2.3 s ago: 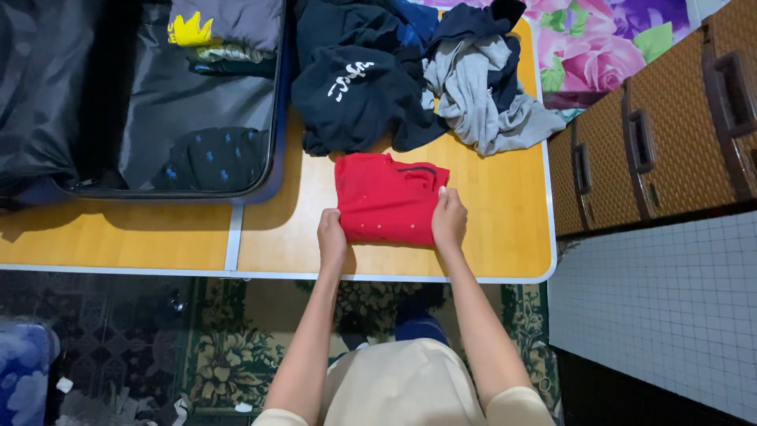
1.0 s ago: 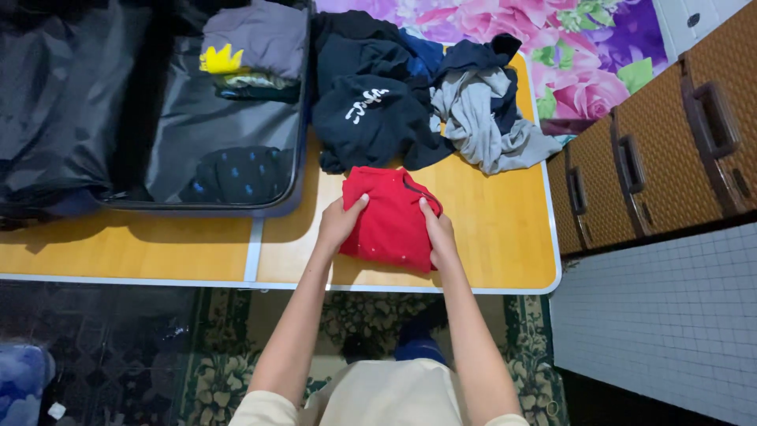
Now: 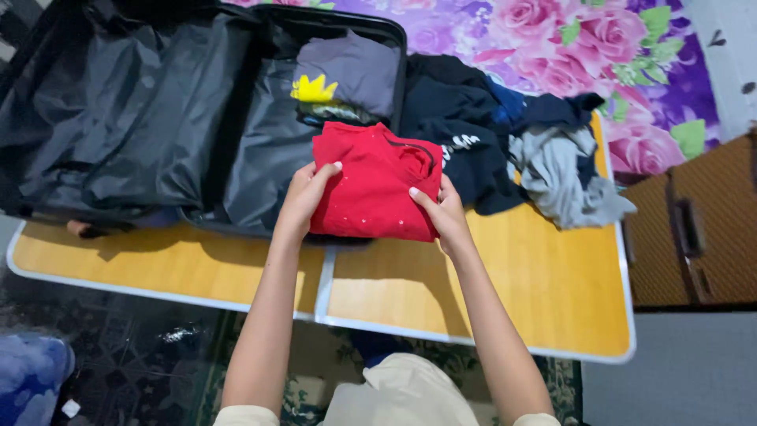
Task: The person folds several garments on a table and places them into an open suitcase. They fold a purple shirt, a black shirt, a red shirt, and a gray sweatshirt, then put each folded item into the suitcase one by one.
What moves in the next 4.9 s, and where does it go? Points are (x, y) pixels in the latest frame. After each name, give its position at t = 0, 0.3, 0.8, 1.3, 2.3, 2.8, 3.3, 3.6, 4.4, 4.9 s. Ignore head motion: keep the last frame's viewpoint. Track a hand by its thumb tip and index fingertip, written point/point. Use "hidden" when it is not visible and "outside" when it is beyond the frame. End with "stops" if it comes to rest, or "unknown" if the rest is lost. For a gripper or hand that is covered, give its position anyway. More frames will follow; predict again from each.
folded red shirt: (377, 182) (356, 125) (355, 85) (357, 75) (340, 72) stops
light gray shirt: (564, 181) (564, 181) (564, 181) (564, 181) (564, 181) (564, 181) (539, 179) (540, 179) (492, 218) (470, 250)
left hand: (336, 162)/(343, 163) (319, 113)/(326, 110) (319, 57)/(324, 83) (352, 66)/(340, 44) (416, 187)/(408, 174) (518, 218)/(512, 205) (536, 182)/(499, 169) (515, 176)/(507, 174) (507, 199)/(501, 191) (492, 236)/(479, 211)
right hand: (412, 190)/(420, 168) (386, 126)/(396, 111) (381, 64)/(405, 44) (357, 72)/(379, 47) (452, 201)/(452, 191) (538, 230)/(539, 224) (537, 194)/(532, 190) (540, 187)/(545, 183) (530, 187)/(542, 156) (485, 258)/(493, 218)

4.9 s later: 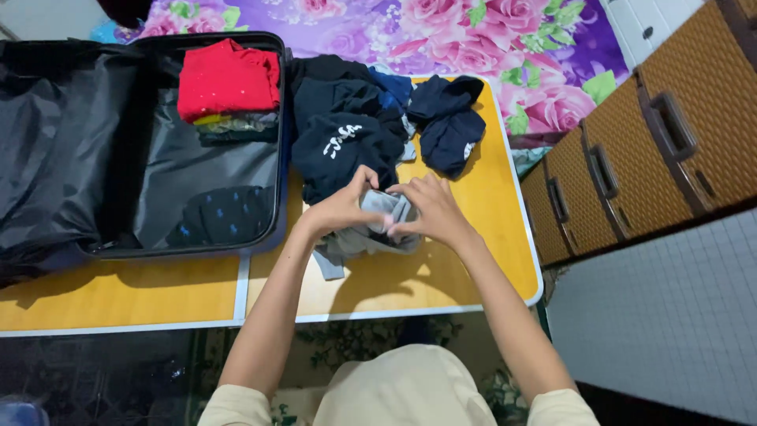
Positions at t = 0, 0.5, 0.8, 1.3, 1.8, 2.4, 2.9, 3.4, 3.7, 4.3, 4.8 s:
light gray shirt: (369, 228) (382, 221) (384, 235) (430, 220) (435, 209) (416, 219) (460, 90) (440, 186) (430, 203) stops
left hand: (388, 208)/(374, 186) (370, 174)/(369, 175) (397, 203)/(381, 188) (386, 175)/(390, 168) (394, 183)/(395, 172) (385, 187)/(383, 180) (396, 105)/(411, 86) (376, 230)/(380, 223) (359, 252)/(354, 244) (331, 308)/(345, 246) (328, 265)/(333, 243)
right hand: (390, 233)/(388, 189) (418, 193)/(430, 187) (431, 204)/(430, 191) (484, 181)/(485, 173) (486, 174)/(493, 168) (463, 192)/(461, 188) (506, 120)/(513, 97) (481, 246)/(477, 230) (473, 255)/(467, 239) (443, 267)/(438, 230) (361, 277)/(344, 247)

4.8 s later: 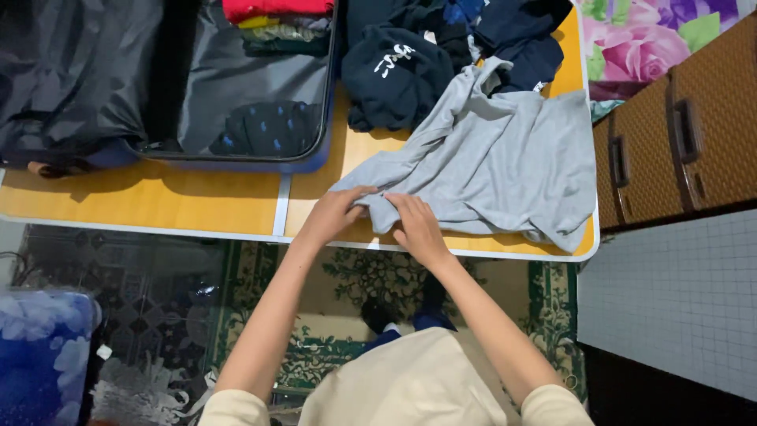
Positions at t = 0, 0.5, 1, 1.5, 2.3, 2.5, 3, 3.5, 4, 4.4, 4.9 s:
light gray shirt: (485, 166) (490, 174) (492, 183) (469, 198) (462, 192) (470, 188) (459, 198) (469, 199) (460, 188) (448, 182) (446, 168)
left hand: (367, 211)/(375, 189) (373, 240)/(363, 178) (381, 202)/(391, 193) (367, 206)/(375, 198) (387, 152)/(401, 168) (407, 158)/(388, 141) (359, 173)/(355, 177) (445, 151)/(468, 131) (405, 99)/(406, 78) (429, 190)/(431, 134) (391, 173)/(397, 157)
right hand: (398, 230)/(387, 195) (429, 182)/(414, 177) (450, 192)/(437, 188) (431, 212)/(434, 194) (456, 201)/(452, 200) (457, 198)/(455, 191) (461, 193)/(454, 187) (459, 183)/(464, 167) (462, 159)/(459, 147) (451, 158)/(441, 156) (441, 134)/(425, 133)

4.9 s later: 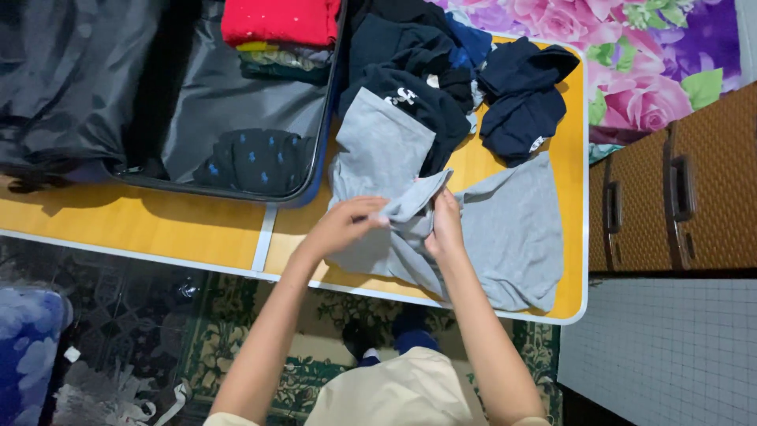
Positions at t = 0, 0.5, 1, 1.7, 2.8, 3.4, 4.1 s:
light gray shirt: (438, 219) (434, 209) (437, 195) (447, 222) (460, 234) (451, 238) (445, 226)
left hand: (380, 224)/(387, 206) (364, 104)/(356, 103) (365, 90)/(355, 62) (337, 204)/(340, 193) (349, 239)/(343, 236) (315, 244)/(297, 228) (342, 271)/(339, 260)
right hand: (436, 181)/(419, 178) (418, 160)/(423, 171) (408, 134)/(429, 109) (371, 152)/(383, 140) (383, 184)/(378, 175) (377, 181)/(367, 162) (439, 140)/(437, 135)

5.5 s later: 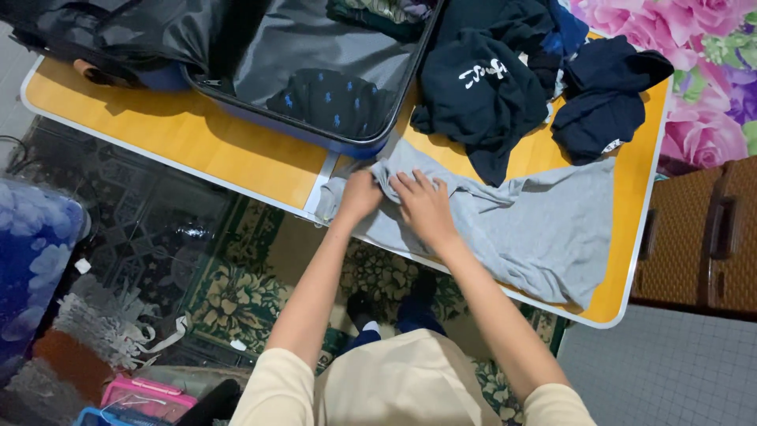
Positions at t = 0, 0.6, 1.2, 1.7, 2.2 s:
light gray shirt: (479, 225) (461, 218) (493, 215) (512, 223) (512, 220)
left hand: (384, 181)/(381, 177) (393, 193)/(388, 174) (472, 214)/(467, 181) (505, 237)/(534, 216) (560, 267)/(560, 250)
right hand: (402, 202)/(392, 177) (468, 192)/(462, 192) (536, 232)/(565, 214) (560, 271)/(574, 259) (590, 274)/(594, 269)

